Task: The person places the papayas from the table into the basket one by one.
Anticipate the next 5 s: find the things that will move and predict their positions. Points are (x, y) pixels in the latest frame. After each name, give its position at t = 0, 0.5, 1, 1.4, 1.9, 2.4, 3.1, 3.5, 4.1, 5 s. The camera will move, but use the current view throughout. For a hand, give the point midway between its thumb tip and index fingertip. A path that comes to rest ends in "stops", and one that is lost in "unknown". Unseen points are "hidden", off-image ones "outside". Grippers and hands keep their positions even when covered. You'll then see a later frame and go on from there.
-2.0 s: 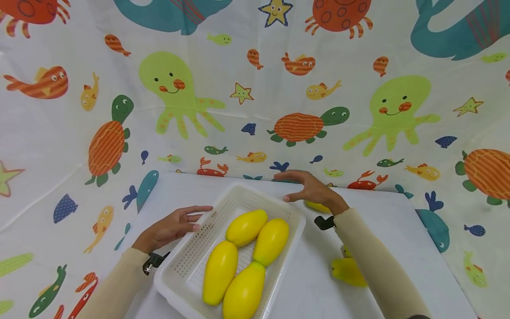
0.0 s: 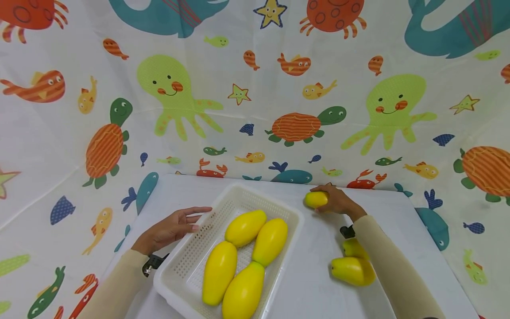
yellow papaya: (316, 199) (313, 197) (301, 194) (291, 193) (276, 198) (263, 199) (252, 201) (247, 201) (241, 207) (238, 207)
right hand: (309, 201) (304, 199) (291, 196) (281, 196) (265, 202) (253, 204) (241, 204) (236, 205) (230, 211) (228, 210)

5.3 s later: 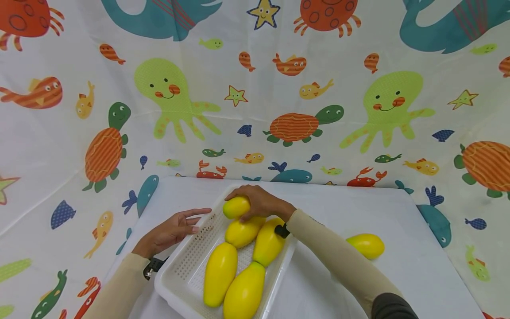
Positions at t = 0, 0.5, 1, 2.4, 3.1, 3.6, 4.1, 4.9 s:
right hand: (227, 211) (229, 210) (228, 209) (245, 194) (262, 192) (286, 189) (317, 191) (347, 207)

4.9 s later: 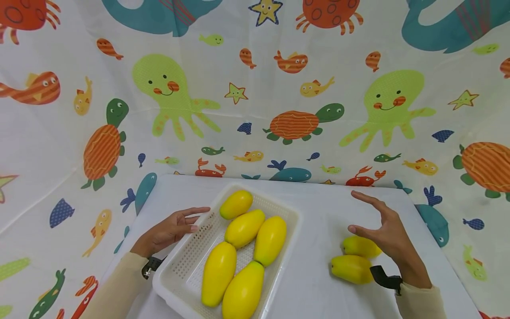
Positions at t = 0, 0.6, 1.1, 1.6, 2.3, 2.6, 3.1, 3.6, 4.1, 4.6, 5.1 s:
yellow papaya: (361, 247) (361, 247) (361, 247) (357, 246) (358, 241) (356, 238) (350, 235) (329, 228) (303, 221) (274, 216) (246, 222)
right hand: (348, 208) (352, 224) (351, 236) (348, 242) (348, 238) (347, 234) (341, 230) (318, 225) (290, 219) (258, 216) (232, 223)

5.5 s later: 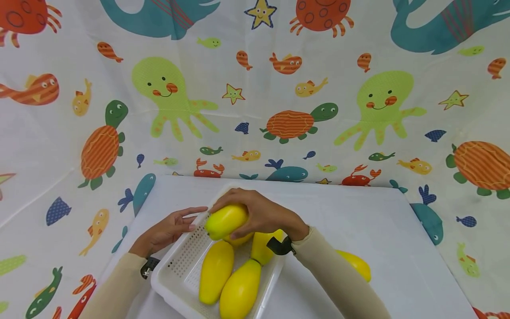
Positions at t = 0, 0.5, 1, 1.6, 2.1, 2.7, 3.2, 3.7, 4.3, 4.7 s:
yellow papaya: (226, 222) (213, 229) (207, 236) (202, 245) (199, 252) (198, 255) (194, 258) (190, 259) (187, 270) (185, 275)
right hand: (214, 226) (201, 235) (196, 242) (192, 251) (189, 258) (188, 262) (183, 263) (181, 265) (181, 265) (184, 261)

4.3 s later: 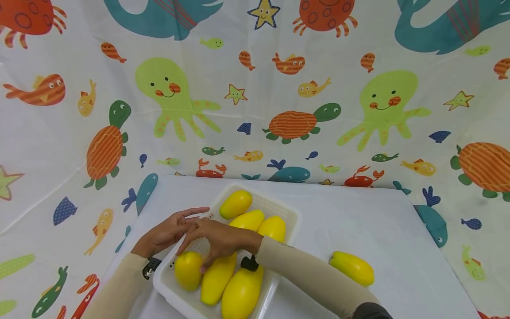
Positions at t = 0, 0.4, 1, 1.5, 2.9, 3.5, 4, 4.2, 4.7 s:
right hand: (183, 265) (187, 261) (199, 249) (216, 246) (295, 233) (321, 233) (338, 237) (341, 240) (342, 248)

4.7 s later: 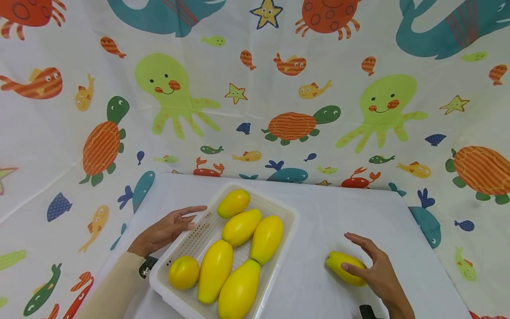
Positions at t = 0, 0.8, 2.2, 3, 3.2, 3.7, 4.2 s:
yellow papaya: (347, 268) (339, 263) (314, 246) (291, 236) (286, 235) (272, 234) (263, 235)
right hand: (339, 248) (327, 258) (303, 245) (280, 237) (274, 238) (260, 238) (250, 240)

